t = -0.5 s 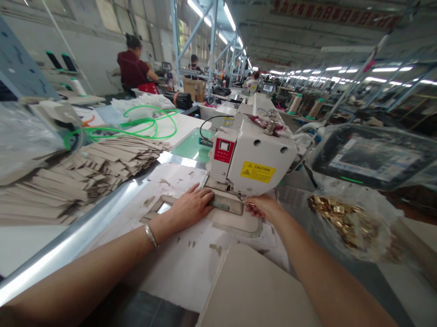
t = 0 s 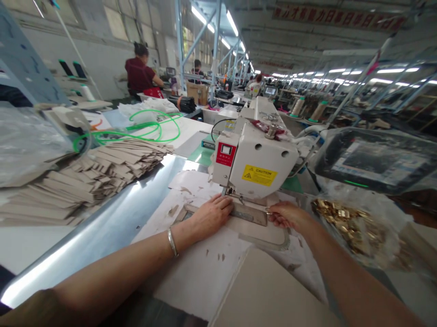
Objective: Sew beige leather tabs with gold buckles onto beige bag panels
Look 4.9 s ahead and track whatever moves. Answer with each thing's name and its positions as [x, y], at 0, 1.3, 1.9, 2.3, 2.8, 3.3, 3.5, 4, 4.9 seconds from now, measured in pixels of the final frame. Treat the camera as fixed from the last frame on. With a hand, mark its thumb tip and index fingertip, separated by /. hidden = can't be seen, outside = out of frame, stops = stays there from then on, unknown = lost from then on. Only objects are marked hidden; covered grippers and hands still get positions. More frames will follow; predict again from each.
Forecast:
beige bag panel: [256, 218] [276, 222] [345, 246] outside hidden hidden hidden hidden hidden
beige bag panel: [270, 292] [270, 292] [270, 292] [270, 292] [295, 310] [327, 245] [291, 231] [273, 225] [270, 227]
beige leather tab: [249, 205] [266, 211] [323, 240] hidden hidden hidden hidden hidden hidden
gold buckle: [269, 211] [292, 218] [368, 251] hidden hidden hidden hidden hidden hidden
right hand: [266, 211]/[267, 213] [289, 219]/[292, 223] [372, 257]/[381, 261] unknown

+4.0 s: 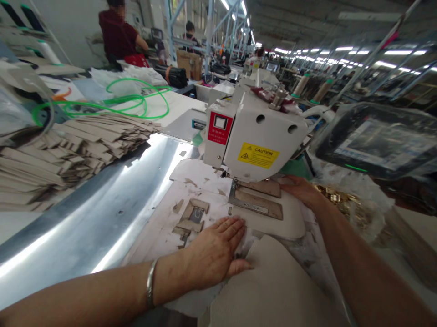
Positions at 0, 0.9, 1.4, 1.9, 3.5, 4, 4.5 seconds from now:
gold buckle: hidden hidden hidden hidden hidden [320, 210] [296, 223]
left hand: [251, 266]/[247, 229] [248, 248]/[249, 234] [246, 246]/[249, 234] [245, 245]/[249, 234] [74, 208]/[84, 211] unknown
right hand: [277, 185]/[277, 181] [293, 256]/[285, 234] [296, 253]/[288, 240] [299, 213]/[296, 199] unknown

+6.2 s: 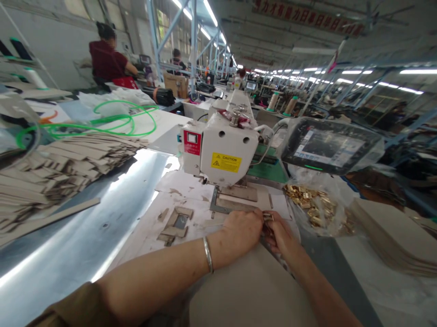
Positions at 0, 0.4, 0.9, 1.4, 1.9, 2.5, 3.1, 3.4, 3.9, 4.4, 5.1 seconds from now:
beige bag panel: [246, 203] [246, 203] [246, 203] [246, 203] [246, 203] [246, 203] [246, 203] [246, 203] [252, 217] [249, 214] [248, 215]
beige leather tab: [258, 213] [253, 208] [248, 203] [246, 202] [247, 203] [248, 202] [249, 204] [249, 203] [249, 204] [242, 201] [241, 203]
left hand: [255, 223]/[256, 222] [259, 216]/[261, 207] [249, 220]/[244, 198] [247, 220]/[241, 198] [246, 220]/[242, 198] [246, 219]/[242, 198] [246, 219]/[242, 198] [246, 219]/[245, 200] [245, 218]/[243, 204] [232, 214]/[232, 202] [229, 213]/[230, 204]

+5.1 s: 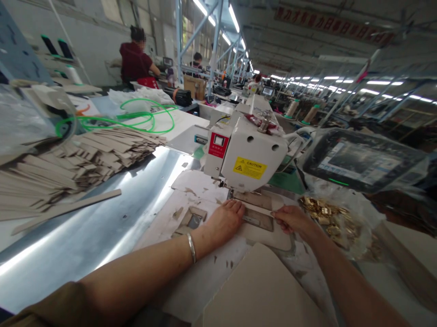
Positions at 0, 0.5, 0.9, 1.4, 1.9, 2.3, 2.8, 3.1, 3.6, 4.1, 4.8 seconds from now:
beige bag panel: [263, 223] [242, 215] [226, 210] [240, 211] [259, 218] [262, 219] [275, 213] [318, 224] [403, 292] outside hidden
beige bag panel: [261, 292] [261, 292] [261, 292] [261, 292] [261, 292] [261, 292] [261, 292] [261, 292] outside outside outside
beige leather tab: [256, 210] [238, 202] [221, 196] [235, 197] [252, 204] [254, 205] [266, 206] [299, 219] [380, 276] outside hidden
gold buckle: [274, 214] [256, 208] [239, 201] [253, 202] [272, 210] [274, 211] [294, 208] [334, 220] outside outside hidden
left hand: [243, 219]/[244, 210] [226, 213]/[225, 205] [210, 207]/[210, 198] [222, 209]/[223, 199] [230, 215]/[234, 210] [230, 218]/[235, 215] [265, 278]/[261, 252] [265, 276]/[263, 253] [265, 272]/[271, 277] [260, 279]/[273, 283] [263, 257]/[263, 245]
right hand: [271, 214]/[277, 216] [253, 208]/[258, 210] [239, 202]/[241, 204] [251, 202]/[253, 204] [271, 209]/[273, 211] [271, 210]/[276, 212] [287, 209]/[291, 211] [324, 219]/[329, 221] outside outside [345, 325]/[323, 303]

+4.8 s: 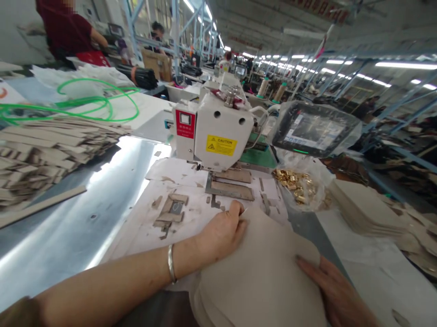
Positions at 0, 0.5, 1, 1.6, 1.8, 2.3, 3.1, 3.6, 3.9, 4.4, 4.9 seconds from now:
beige bag panel: [263, 268] [276, 203] [244, 194] [235, 191] [234, 192] [236, 191] stops
beige leather tab: [42, 205] [42, 205] [42, 205] [42, 205] [42, 205] [42, 205] [42, 205] [42, 205] [124, 200] [217, 195] hidden
gold buckle: hidden hidden hidden hidden hidden hidden hidden hidden [255, 186] [246, 195] hidden
left hand: [242, 224]/[242, 215] [241, 266]/[242, 263] [215, 229]/[225, 215] [218, 229]/[226, 213] [225, 228]/[228, 212] [225, 227]/[229, 215] [225, 228]/[227, 218] [142, 210]/[140, 215] unknown
right hand: [303, 256]/[289, 247] [292, 193]/[292, 193] [257, 179]/[255, 180] [267, 210]/[260, 195] [264, 229]/[256, 210] [263, 227]/[256, 210] [298, 198]/[295, 199] unknown

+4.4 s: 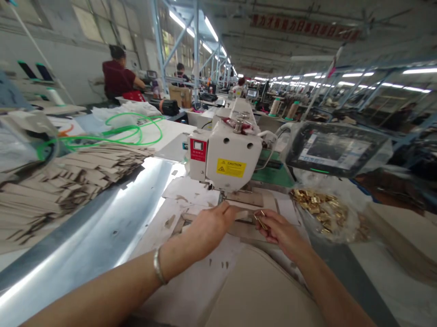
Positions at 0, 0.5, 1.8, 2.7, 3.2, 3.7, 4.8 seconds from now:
beige bag panel: [253, 207] [253, 207] [253, 207] [253, 207] [253, 207] [255, 221] [239, 218]
beige leather tab: [229, 216] hidden [254, 208] [255, 207] [255, 208] [251, 207] [236, 204]
gold buckle: [259, 219] hidden hidden [269, 211] [267, 211] [266, 211] [254, 209]
left hand: [222, 217]/[232, 212] [262, 221]/[262, 217] [250, 223]/[247, 206] [250, 222]/[247, 206] [250, 222]/[249, 206] [247, 223]/[245, 210] [220, 216]/[221, 210]
right hand: [259, 217]/[256, 217] [266, 219]/[260, 220] [261, 209]/[269, 212] [262, 206]/[267, 204] [262, 209]/[267, 211] [263, 210]/[266, 212] [253, 207]/[254, 211]

